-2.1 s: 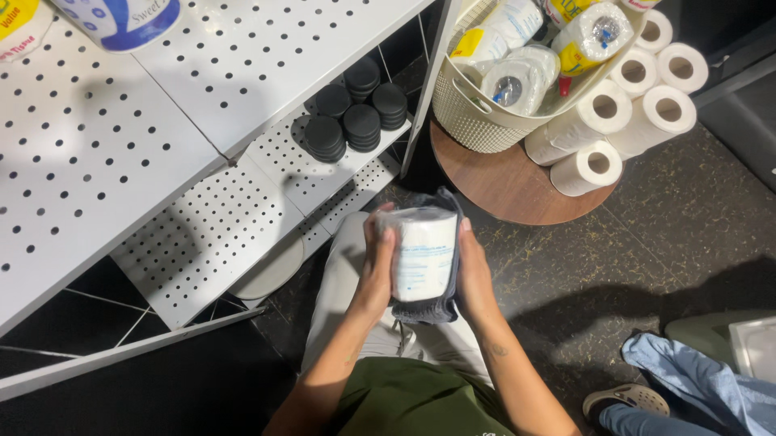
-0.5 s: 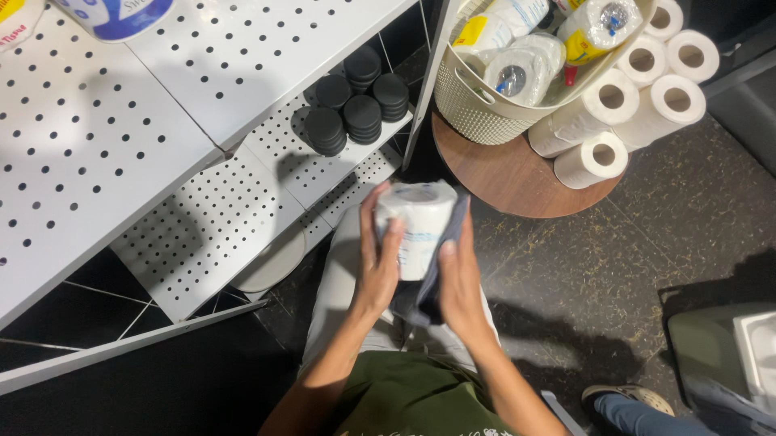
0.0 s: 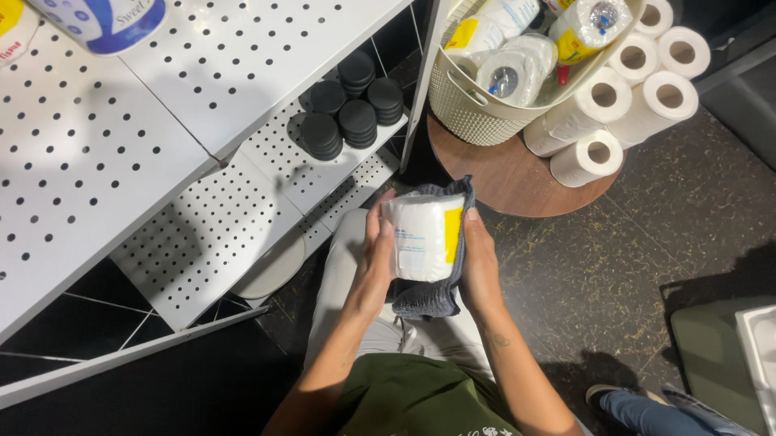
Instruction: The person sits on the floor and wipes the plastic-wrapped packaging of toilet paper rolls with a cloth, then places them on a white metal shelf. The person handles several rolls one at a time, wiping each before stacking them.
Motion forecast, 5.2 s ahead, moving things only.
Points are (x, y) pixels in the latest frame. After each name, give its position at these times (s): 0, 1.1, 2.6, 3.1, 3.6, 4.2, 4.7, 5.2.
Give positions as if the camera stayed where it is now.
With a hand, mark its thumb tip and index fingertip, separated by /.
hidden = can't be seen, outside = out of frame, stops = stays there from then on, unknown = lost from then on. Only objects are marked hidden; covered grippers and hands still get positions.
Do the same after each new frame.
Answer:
wrapped toilet paper roll with yellow label: (424, 237) (412, 242) (382, 221) (384, 211) (371, 211) (387, 219) (384, 209) (389, 217)
gray striped cloth: (439, 281) (437, 272) (461, 232) (421, 231) (413, 270) (430, 227) (432, 239) (429, 238)
left hand: (392, 224)/(396, 194) (386, 220)/(387, 197) (332, 206)/(384, 210) (353, 202)/(389, 203) (339, 194)/(369, 193) (366, 201)/(393, 206) (369, 206)/(372, 210) (367, 208)/(398, 216)
right hand: (479, 224)/(468, 209) (461, 227)/(451, 200) (523, 232)/(505, 207) (405, 282)/(406, 246) (425, 269)/(423, 233) (414, 258)/(421, 219) (404, 283)/(405, 241) (401, 290)/(391, 269)

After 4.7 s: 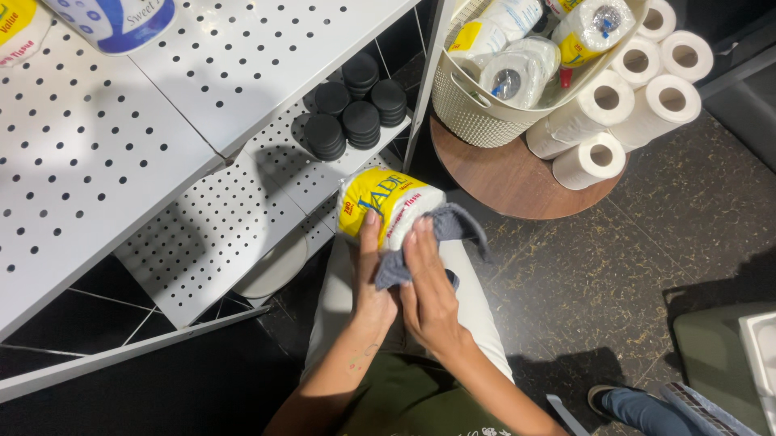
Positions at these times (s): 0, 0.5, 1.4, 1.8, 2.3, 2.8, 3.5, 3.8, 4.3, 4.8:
wrapped toilet paper roll with yellow label: (389, 211) (394, 218) (390, 223) (394, 213) (389, 216) (390, 216) (403, 232) (408, 234) (422, 237) (431, 235)
gray striped cloth: (436, 240) (433, 240) (459, 218) (432, 240) (425, 244) (438, 241) (512, 222) (435, 231) (453, 254) (462, 217)
left hand: (374, 207)/(377, 211) (373, 209)/(402, 218) (373, 218)/(389, 215) (372, 214)/(384, 213) (362, 217)/(378, 215) (366, 212)/(384, 208) (433, 277)/(383, 202) (444, 276)/(414, 218) (446, 264)/(406, 218) (443, 262)/(438, 227)
right hand: (409, 284)/(410, 242) (405, 291)/(395, 270) (448, 242)/(439, 232) (425, 265)/(418, 257) (427, 266)/(411, 255) (412, 285)/(402, 275) (571, 222)/(586, 193) (418, 283)/(393, 255) (469, 257)/(467, 218) (467, 247)/(477, 199)

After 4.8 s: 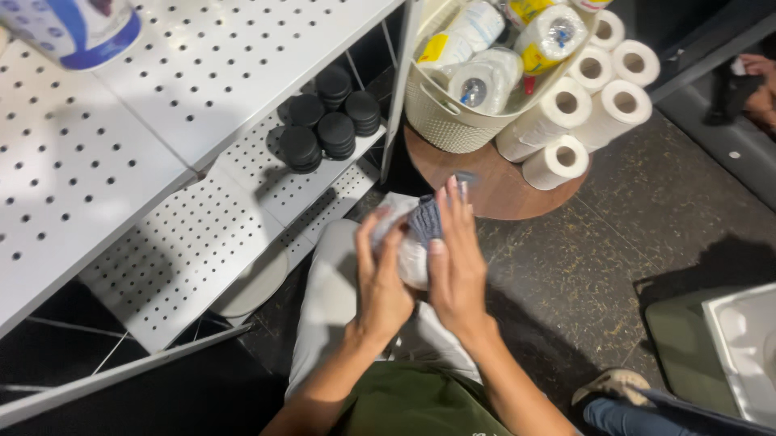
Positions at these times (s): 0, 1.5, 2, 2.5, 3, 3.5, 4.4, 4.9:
wrapped toilet paper roll with yellow label: (406, 240) (406, 260) (390, 262) (390, 259) (392, 258) (399, 263) (404, 269) (423, 282)
gray striped cloth: (433, 219) (474, 298) (423, 284) (426, 285) (438, 289) (426, 275) (448, 288) (459, 278)
left hand: (419, 265)/(412, 231) (409, 279)/(384, 240) (399, 289)/(369, 248) (405, 296)/(368, 245) (405, 288)/(365, 241) (412, 294)/(377, 245) (421, 303)/(386, 249) (436, 311)/(413, 261)
right hand: (439, 248)/(447, 202) (493, 315)/(495, 259) (418, 326)/(409, 297) (423, 328)/(411, 305) (471, 316)/(436, 291) (435, 294)/(438, 258) (459, 298)/(453, 272) (472, 305)/(462, 278)

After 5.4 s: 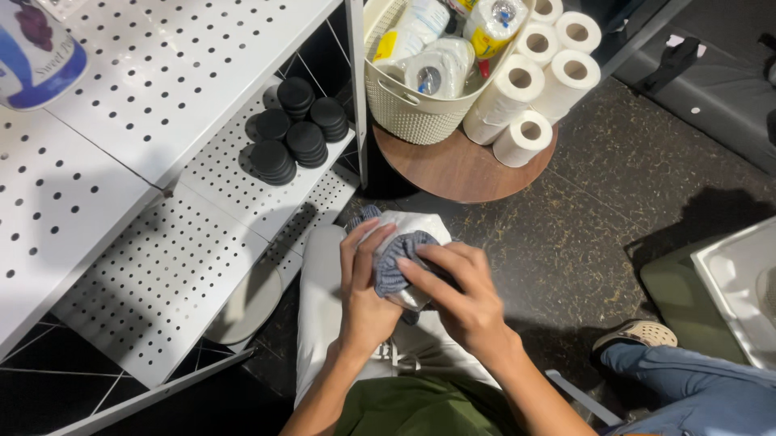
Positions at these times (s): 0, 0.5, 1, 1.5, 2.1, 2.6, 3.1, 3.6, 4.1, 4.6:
wrapped toilet paper roll with yellow label: (409, 251) (390, 250) (384, 242) (383, 232) (377, 242) (369, 242) (371, 254) (366, 265) (347, 271) (201, 236)
gray striped cloth: (404, 262) (425, 269) (445, 266) (405, 275) (454, 248) (386, 301) (408, 262) (393, 319) (369, 281) (369, 281)
left hand: (416, 277)/(394, 236) (404, 274)/(365, 229) (401, 274)/(349, 223) (388, 256)/(348, 219) (380, 247)/(374, 235) (339, 213)/(349, 212) (334, 234)/(363, 220) (319, 247)/(366, 235) (291, 245)/(337, 239) (80, 306)/(119, 263)
right hand: (420, 284)/(406, 274) (442, 281)/(426, 267) (472, 253)/(467, 235) (428, 283)/(407, 263) (482, 232)/(471, 207) (375, 320)/(358, 311) (415, 247)/(406, 216) (407, 265)/(388, 252) (388, 287)/(378, 289) (225, 273)/(206, 189)

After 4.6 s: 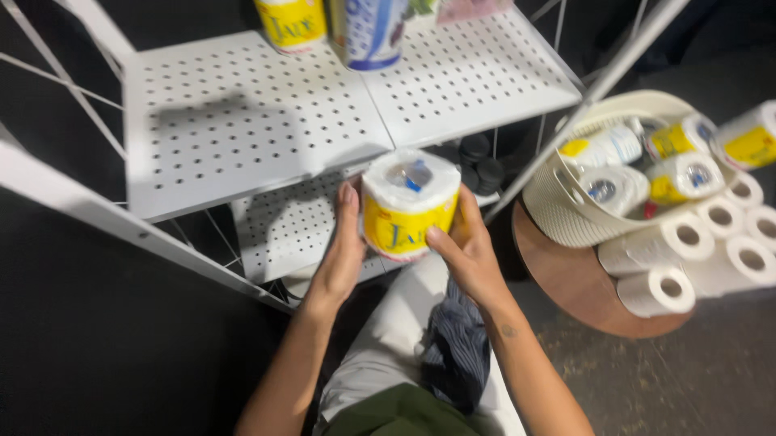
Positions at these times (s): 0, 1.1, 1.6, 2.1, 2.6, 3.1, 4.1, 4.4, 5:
wrapped toilet paper roll with yellow label: (410, 203) (238, 27) (246, 26) (245, 22) (264, 37) (264, 37) hidden hidden hidden
gray striped cloth: (458, 345) (458, 345) (458, 345) (458, 345) (458, 345) (458, 345) (458, 345) (458, 345) (475, 329)
wrapped toilet paper roll with yellow label: (614, 190) (614, 190) (614, 190) (614, 190) (614, 190) (614, 190) (653, 186) (594, 237) (433, 289)
left hand: (347, 196)/(353, 188) (174, 25)/(203, 34) (179, 32)/(208, 33) (181, 35)/(217, 30) (206, 55)/(218, 52) (522, 165)/(530, 159) (628, 175)/(634, 161) (577, 218)/(566, 213) (406, 266)/(428, 273)
right hand: (426, 232)/(446, 176) (269, 69)/(276, 45) (286, 69)/(291, 54) (281, 65)/(284, 50) (290, 101)/(299, 83) (585, 192)/(582, 172) (617, 207)/(690, 188) (562, 266)/(624, 225) (483, 307)/(481, 304)

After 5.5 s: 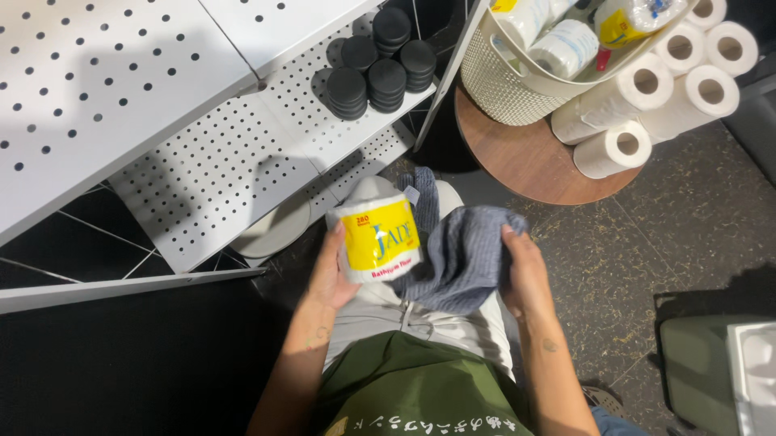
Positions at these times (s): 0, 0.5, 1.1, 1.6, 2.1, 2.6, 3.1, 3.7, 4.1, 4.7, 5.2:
gray striped cloth: (461, 254) (522, 233) (427, 217) (446, 234) (447, 216) (469, 236) (458, 224) (456, 230) (466, 239) (453, 233) (451, 222)
wrapped toilet paper roll with yellow label: (378, 236) (405, 255) (396, 229) (421, 234) (417, 238) (422, 226) (421, 234) (418, 237) (424, 220) (416, 232) (406, 230)
left hand: (345, 217)/(365, 215) (358, 229)/(401, 223) (393, 227)/(387, 192) (386, 208)/(400, 188) (380, 216)/(400, 189) (391, 211)/(395, 180) (382, 216)/(402, 186) (376, 216)/(401, 188) (369, 203)/(410, 195) (388, 221)/(400, 202) (377, 222)/(394, 206)
right hand: (505, 231)/(495, 233) (580, 215)/(561, 199) (416, 259)/(403, 221) (456, 239)/(446, 218) (467, 245)/(457, 217) (486, 240)/(481, 204) (467, 247)/(464, 204) (470, 255)/(470, 211) (493, 250)/(499, 203) (467, 248)/(469, 207) (460, 271)/(463, 219)

